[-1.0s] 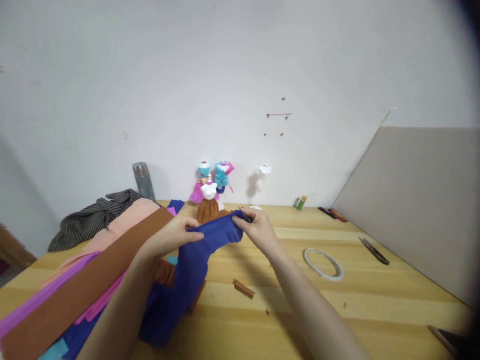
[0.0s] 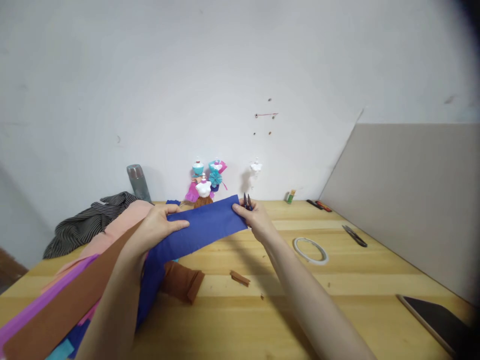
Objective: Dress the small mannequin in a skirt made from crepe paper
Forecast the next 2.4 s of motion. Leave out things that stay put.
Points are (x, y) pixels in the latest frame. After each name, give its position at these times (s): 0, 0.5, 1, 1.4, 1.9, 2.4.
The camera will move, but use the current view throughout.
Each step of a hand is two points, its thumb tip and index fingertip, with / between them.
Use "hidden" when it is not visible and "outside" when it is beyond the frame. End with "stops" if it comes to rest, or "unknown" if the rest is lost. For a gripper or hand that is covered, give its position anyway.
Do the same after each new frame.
blue crepe paper strip: (180, 240) (175, 232) (182, 232) (186, 232) (165, 226) (166, 235)
blue-handled thread snips: (247, 207) (240, 192) (246, 196) (250, 196) (250, 199) (238, 204)
left hand: (190, 220)/(187, 219) (180, 214)/(179, 217) (189, 214)/(189, 219) (189, 215)/(190, 220) (174, 209)/(172, 215) (176, 215)/(173, 220)
right hand: (230, 206)/(235, 210) (222, 192)/(231, 198) (231, 196)/(236, 201) (235, 196)/(238, 200) (236, 195)/(235, 199) (224, 201)/(220, 199)

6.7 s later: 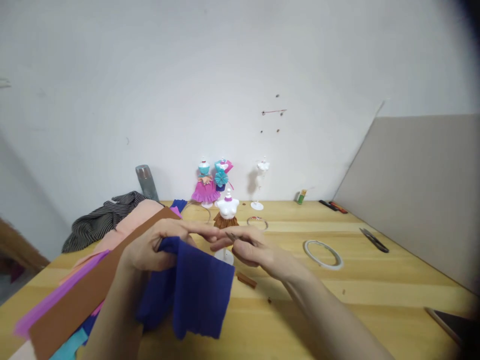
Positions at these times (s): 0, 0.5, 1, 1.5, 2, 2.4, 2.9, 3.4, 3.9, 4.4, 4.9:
blue crepe paper strip: (187, 283) (171, 252) (184, 255) (191, 289) (153, 251) (149, 252) (148, 254) (148, 240) (147, 245) (158, 238) (165, 232)
blue-handled thread snips: (270, 214) (249, 226) (265, 216) (247, 243) (214, 312) (255, 294) stops
pleated brown crepe paper strip: hidden (189, 284) (189, 284) (189, 284) (189, 284) (189, 284) (189, 284) (179, 288) (174, 272) stops
left hand: (187, 255)/(186, 263) (178, 237)/(183, 231) (191, 241)/(189, 241) (217, 266)/(225, 259) (133, 199)/(129, 200) (119, 198)/(114, 202) (125, 195)/(122, 199) (123, 198)/(111, 197) (131, 200)/(122, 197) (150, 203)/(142, 200) (159, 204)/(154, 199)
right hand: (229, 246)/(212, 240) (228, 238)/(235, 237) (242, 224)/(248, 219) (223, 251)/(224, 252) (222, 325)/(217, 314) (248, 301)/(242, 283) (227, 322)/(229, 311) (193, 331)/(182, 331) (184, 336)/(158, 337) (181, 326)/(167, 311) (187, 317)/(175, 318)

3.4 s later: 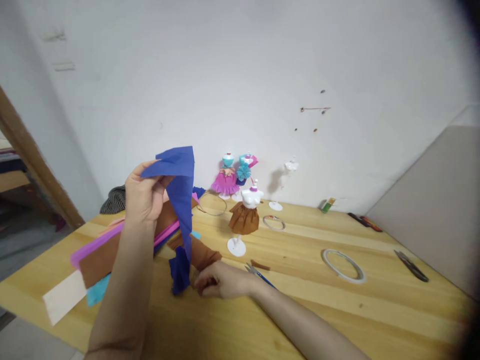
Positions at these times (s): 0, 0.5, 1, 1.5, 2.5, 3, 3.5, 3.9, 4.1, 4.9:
blue crepe paper strip: (182, 208) (183, 210) (190, 207) (192, 207) (219, 226) (220, 226) (225, 226) (222, 228) (222, 229) (226, 225)
pleated brown crepe paper strip: (201, 255) (206, 235) (206, 235) (206, 235) hidden hidden hidden hidden hidden hidden
left hand: (167, 168)/(158, 165) (175, 170)/(168, 166) (187, 176)/(181, 173) (190, 181)/(186, 177) (218, 206)/(212, 214) (228, 204)/(223, 214) (226, 201)/(229, 198) (233, 203)/(229, 202) (234, 201)/(226, 203) (233, 203)/(223, 202)
right hand: (205, 296)/(194, 294) (198, 297)/(177, 291) (195, 289)/(183, 274) (201, 283)/(190, 281) (248, 218)/(248, 226) (254, 210)/(247, 214) (258, 213)/(255, 211) (258, 214)/(258, 214) (261, 212)/(261, 218) (257, 212)/(261, 218)

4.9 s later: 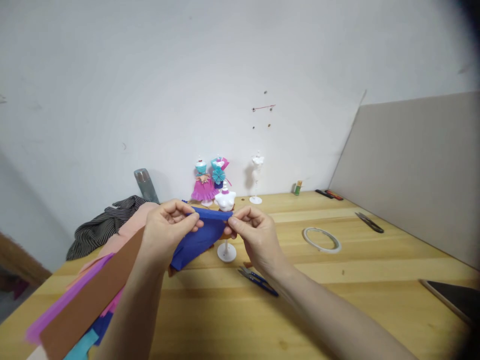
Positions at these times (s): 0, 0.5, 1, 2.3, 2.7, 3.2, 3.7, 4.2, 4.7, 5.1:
blue crepe paper strip: (199, 239) (200, 240) (200, 237) (200, 237) (200, 235) (202, 234) (203, 232) (205, 228) stops
left hand: (203, 215)/(194, 215) (203, 217)/(192, 216) (200, 216)/(196, 207) (198, 215)/(197, 206) (194, 216)/(199, 212) (204, 213)/(198, 210) (201, 211)/(194, 210) (203, 210)/(197, 206) (197, 209)/(203, 203) (195, 209)/(203, 208)
right hand: (227, 217)/(233, 222) (228, 217)/(235, 221) (227, 217)/(231, 211) (229, 216)/(231, 210) (230, 215)/(229, 213) (232, 213)/(235, 211) (233, 213)/(236, 212) (234, 212)/(235, 205) stops

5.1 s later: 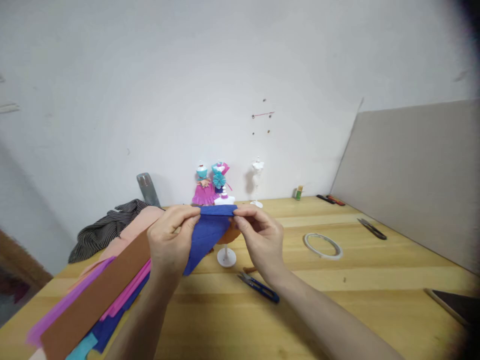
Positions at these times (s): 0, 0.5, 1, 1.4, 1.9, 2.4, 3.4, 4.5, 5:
blue crepe paper strip: (207, 233) (215, 259) (216, 262) (214, 261) (216, 262) (216, 266) (215, 268) stops
left hand: (195, 214)/(202, 213) (202, 215)/(200, 212) (203, 216)/(201, 214) (202, 217)/(200, 215) (204, 218)/(203, 215) (202, 216)/(200, 213) (209, 236)/(211, 217) (206, 225)/(209, 220) (207, 226)/(211, 222)
right hand: (236, 216)/(234, 214) (235, 217)/(235, 215) (236, 220)/(236, 219) (233, 223)/(235, 216) (226, 228)/(229, 211) (228, 229)/(227, 222) (226, 226)/(227, 214) (226, 227)/(225, 219) (225, 228)/(225, 220)

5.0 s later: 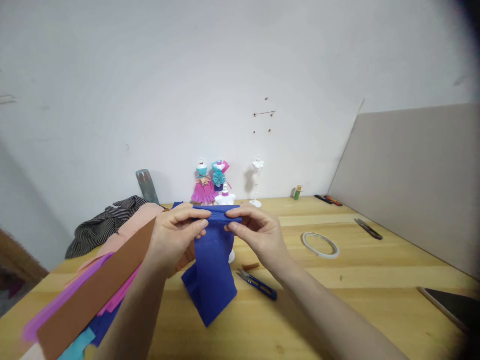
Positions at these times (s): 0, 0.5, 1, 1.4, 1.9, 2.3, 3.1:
left hand: (208, 222)/(213, 218) (206, 219)/(213, 216) (205, 218)/(206, 219) (208, 217)/(202, 216) stops
right hand: (227, 224)/(227, 217) (229, 221)/(228, 217) (227, 221)/(229, 220) (229, 218)/(234, 219) (230, 219)/(235, 222) (231, 218)/(237, 221) (234, 220)/(239, 223)

